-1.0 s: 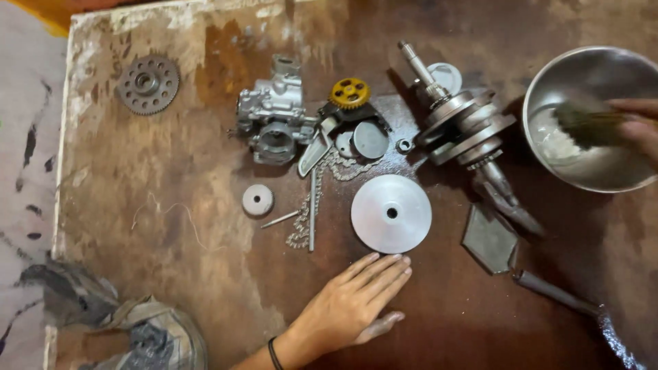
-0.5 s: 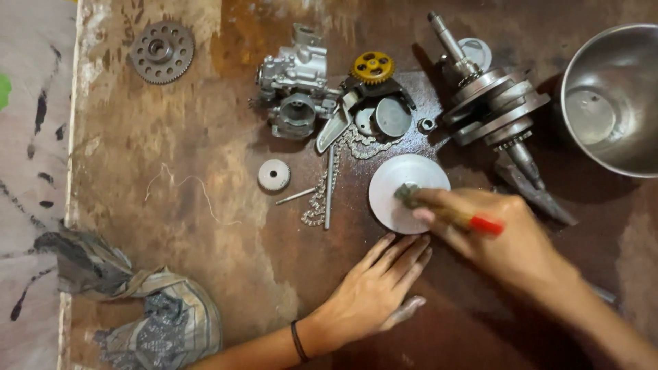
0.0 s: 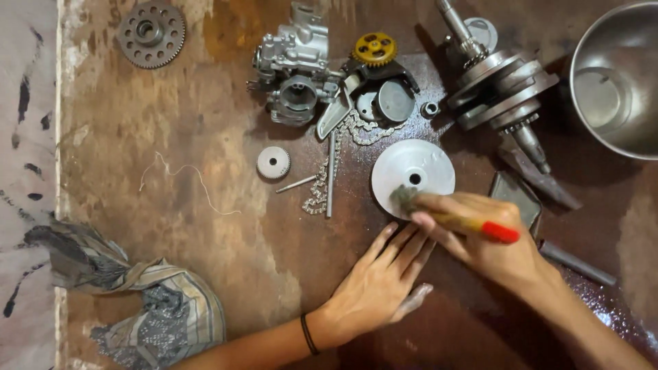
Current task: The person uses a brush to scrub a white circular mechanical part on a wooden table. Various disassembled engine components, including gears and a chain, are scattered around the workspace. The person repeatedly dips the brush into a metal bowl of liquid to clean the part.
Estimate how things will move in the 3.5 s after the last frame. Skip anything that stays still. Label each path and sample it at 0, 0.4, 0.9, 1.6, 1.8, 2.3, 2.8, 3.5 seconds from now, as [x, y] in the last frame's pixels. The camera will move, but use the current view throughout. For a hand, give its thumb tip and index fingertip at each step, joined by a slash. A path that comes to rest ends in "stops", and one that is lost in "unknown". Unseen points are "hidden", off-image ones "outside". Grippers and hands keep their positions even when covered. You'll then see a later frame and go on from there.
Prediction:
wooden brush with red tip: [455, 218] [490, 160] [441, 158] [453, 137] [447, 115] [419, 94] [404, 114] [499, 149]
white circular metal disc: [413, 180] [413, 180] [413, 180] [413, 180] [413, 180] [413, 180] [413, 180] [427, 166]
right hand: [426, 208]/[425, 191] [438, 179]/[441, 173] [400, 187]/[406, 179] [423, 157]/[426, 145] [421, 153]/[426, 146] [394, 133]/[401, 129] [379, 152]/[391, 147] [459, 150]/[460, 139]

